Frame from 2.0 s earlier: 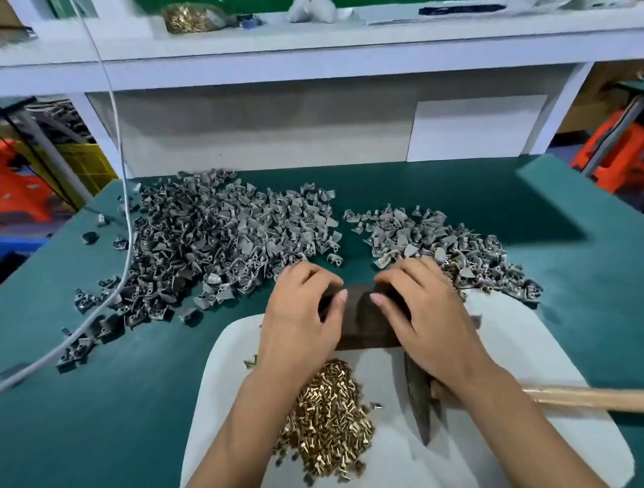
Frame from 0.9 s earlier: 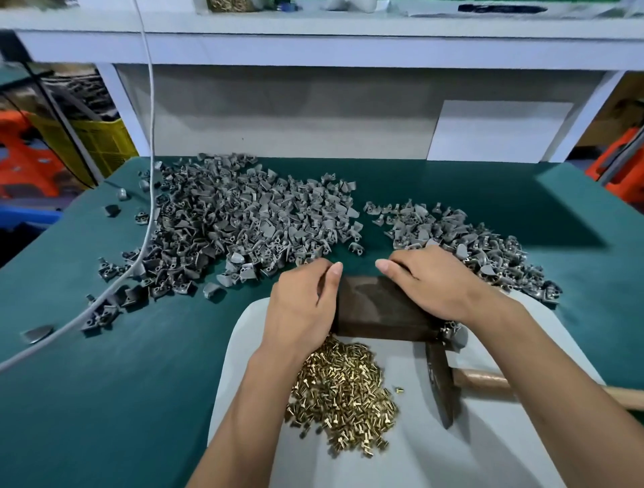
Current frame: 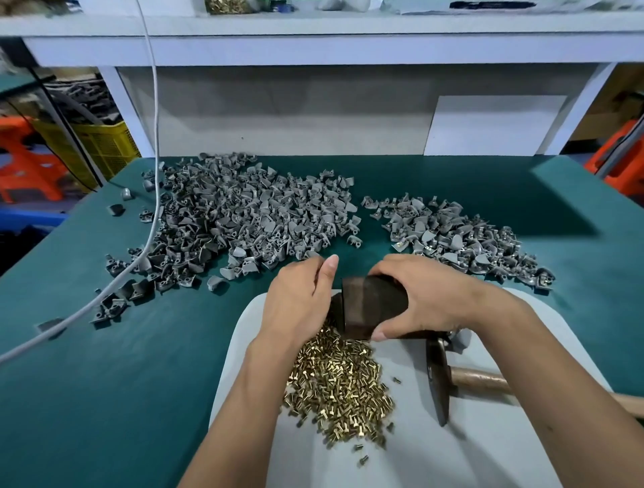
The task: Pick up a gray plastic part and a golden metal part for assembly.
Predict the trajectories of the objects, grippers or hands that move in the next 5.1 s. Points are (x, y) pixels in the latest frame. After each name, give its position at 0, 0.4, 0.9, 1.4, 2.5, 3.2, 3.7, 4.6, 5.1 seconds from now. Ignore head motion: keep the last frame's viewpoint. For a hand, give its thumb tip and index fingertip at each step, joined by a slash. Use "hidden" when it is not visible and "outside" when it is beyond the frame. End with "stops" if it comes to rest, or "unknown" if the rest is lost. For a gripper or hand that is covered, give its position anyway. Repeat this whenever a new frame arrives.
dark metal anvil block: (388, 307) (386, 308) (403, 325) stops
small gray plastic part: hidden hidden hidden (300, 277) (346, 264) (364, 270) (387, 281) (389, 291) (387, 297)
small golden metal rivet: hidden hidden hidden hidden hidden (409, 275) (397, 282) (393, 287) (391, 292)
left hand: (334, 254)/(329, 277) (332, 257)/(320, 286) (295, 281)/(311, 261) (297, 282)/(305, 264) (354, 271)/(352, 254) (375, 284)/(371, 257) (396, 299)/(391, 267) (396, 313)/(391, 281) (401, 319)/(389, 292)
right hand: (368, 336)/(367, 283) (363, 340)/(361, 269) (308, 350)/(300, 337) (312, 348)/(313, 345) (420, 281)/(415, 282) (421, 274)/(417, 267) (402, 284)/(407, 269) (400, 293)/(396, 278) (402, 301)/(395, 285)

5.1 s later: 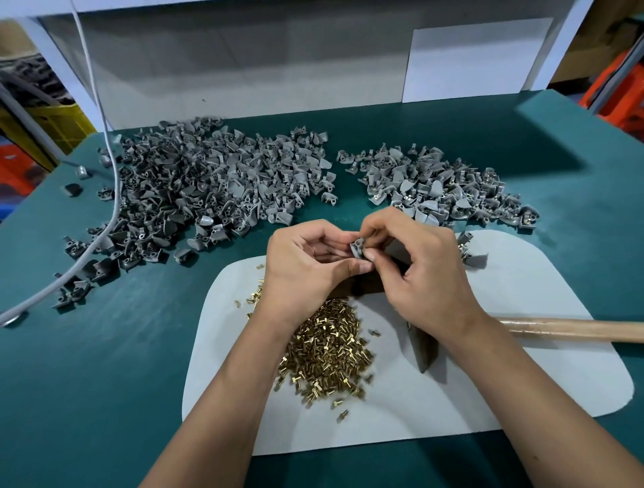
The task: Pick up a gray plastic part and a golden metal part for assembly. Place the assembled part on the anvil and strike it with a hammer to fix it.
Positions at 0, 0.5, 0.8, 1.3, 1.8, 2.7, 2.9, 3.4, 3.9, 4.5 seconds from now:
wooden-handled hammer: (531, 328) (531, 328) (531, 328) (531, 328) (531, 328) (531, 328) (531, 328) (570, 336) (521, 274) (547, 284)
small gray plastic part: (357, 248) (357, 238) (364, 235) (363, 233) (363, 234) (365, 241) (363, 234) (363, 251) (369, 250) (371, 252)
left hand: (373, 270)/(359, 243) (368, 257)/(358, 226) (354, 231)/(356, 222) (368, 251)/(363, 226) (367, 250)/(364, 233) (382, 259)/(368, 239) (370, 249)/(364, 229) (354, 242)/(355, 242) (358, 255)/(355, 247) (362, 255)/(361, 251)
right hand: (375, 251)/(364, 235) (374, 240)/(372, 230) (378, 230)/(371, 227) (377, 230)/(374, 230) (377, 231)/(375, 232) (378, 237)/(371, 237) (398, 241)/(408, 251) (437, 327)/(447, 315) (400, 224)/(403, 237) (398, 226)/(409, 237)

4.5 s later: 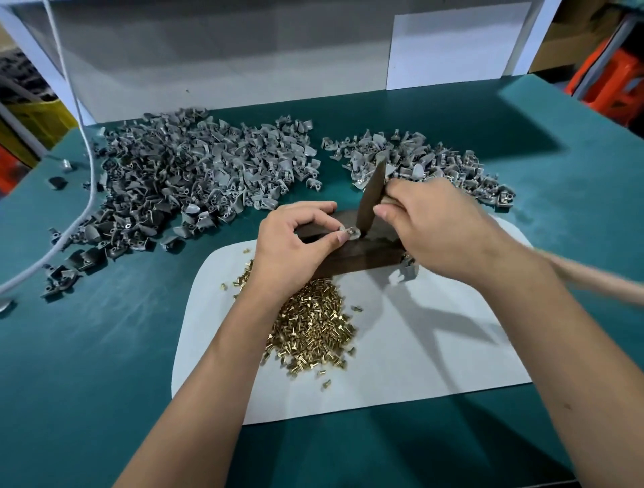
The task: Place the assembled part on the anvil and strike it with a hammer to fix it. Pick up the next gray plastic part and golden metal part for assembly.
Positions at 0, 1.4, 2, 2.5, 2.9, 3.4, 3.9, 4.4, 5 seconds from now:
wooden-handled hammer: (508, 248) (494, 233) (510, 239) (534, 246) (538, 275) (432, 261) stops
left hand: (344, 236)/(342, 232) (343, 235)/(341, 230) (344, 235)/(344, 226) (345, 233)/(343, 228) (339, 231)/(340, 225) (336, 226)/(339, 224) (306, 203)/(310, 206) (284, 192)/(289, 206) (194, 226)/(207, 211)
right hand: (376, 205)/(387, 216) (371, 168)/(375, 171) (379, 208)/(401, 224) (413, 286)/(423, 274) (436, 251)/(462, 253) (386, 224)/(391, 209) (394, 172)/(409, 145) (369, 183)/(369, 158) (257, 241)/(242, 245)

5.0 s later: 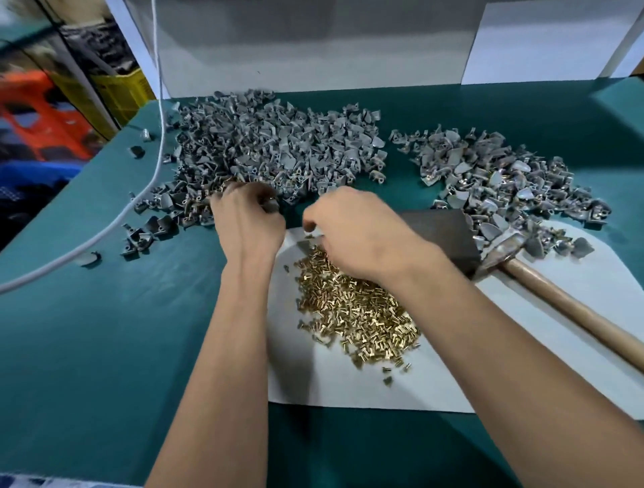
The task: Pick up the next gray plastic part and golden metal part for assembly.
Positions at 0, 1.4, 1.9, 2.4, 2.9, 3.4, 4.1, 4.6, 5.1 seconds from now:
small gray plastic part: (270, 204) (301, 184) (382, 187) (408, 203) (410, 211) (415, 209) (412, 202) (411, 202) (408, 208)
left hand: (264, 205)/(276, 192) (306, 198)/(305, 178) (384, 200)/(383, 174) (408, 216)/(404, 198) (408, 228)/(407, 200) (413, 225)/(411, 200) (411, 211)/(407, 189) (409, 222)/(405, 188) (408, 229)/(403, 197)
right hand: (328, 228)/(312, 230) (315, 231)/(315, 240) (430, 193)/(425, 185) (423, 206)/(430, 192) (427, 209)/(432, 196) (432, 213)/(435, 204) (429, 198)/(425, 194) (428, 201)/(423, 199) (424, 208)/(420, 207)

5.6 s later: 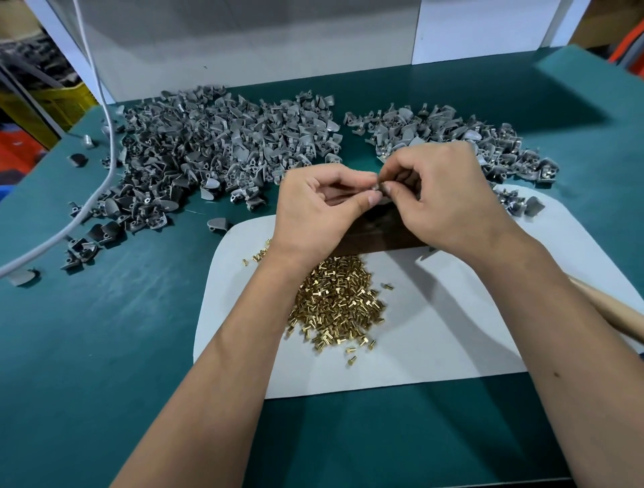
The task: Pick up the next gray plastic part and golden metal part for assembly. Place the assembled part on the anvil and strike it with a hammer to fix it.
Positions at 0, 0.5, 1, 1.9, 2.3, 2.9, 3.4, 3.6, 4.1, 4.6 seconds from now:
wooden-handled hammer: (583, 291) (575, 287) (597, 192) (602, 208) (589, 209) (598, 214) (577, 245) (619, 222) (584, 246) (536, 261)
left hand: (373, 202)/(370, 182) (367, 201)/(368, 201) (367, 205)/(369, 203) (365, 209)/(369, 203) (367, 207)/(371, 203) (365, 209)/(370, 202) (362, 210)/(368, 204) (364, 207)/(369, 202) (368, 208)/(374, 209) (363, 193)/(370, 196)
right hand: (389, 183)/(378, 182) (461, 253)/(502, 245) (449, 153)/(468, 170) (402, 156)/(431, 178) (403, 128)/(415, 153) (400, 136)/(417, 165) (394, 168)/(411, 189) (403, 192)/(444, 203) (435, 287)/(446, 267) (373, 198)/(373, 183)

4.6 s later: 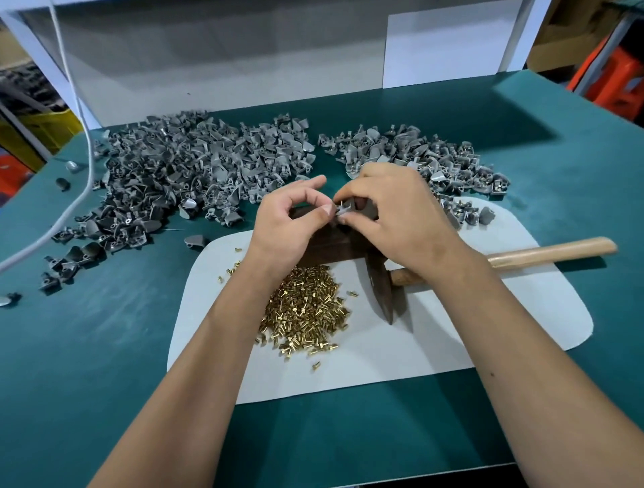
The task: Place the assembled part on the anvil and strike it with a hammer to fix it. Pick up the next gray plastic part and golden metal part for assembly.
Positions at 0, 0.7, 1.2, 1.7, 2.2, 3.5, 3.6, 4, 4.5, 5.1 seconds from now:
small gray plastic part: hidden (232, 216) (206, 207) (177, 198) (301, 186) (335, 200) (335, 200) (335, 202) (331, 203) (329, 206)
left hand: (329, 209)/(334, 212) (214, 226)/(228, 214) (205, 230)/(211, 221) (191, 211)/(198, 195) (313, 192)/(307, 172) (337, 212)/(328, 193) (337, 215)/(330, 195) (337, 216)/(332, 194) (340, 221)/(329, 190) (337, 225)/(329, 198)
right hand: (336, 213)/(337, 200) (288, 253)/(284, 240) (245, 231)/(234, 232) (242, 230)/(234, 234) (348, 190)/(338, 186) (349, 203)/(349, 197) (352, 204)/(350, 199) (362, 210)/(352, 213) (346, 198)/(351, 197) (342, 200)/(342, 203)

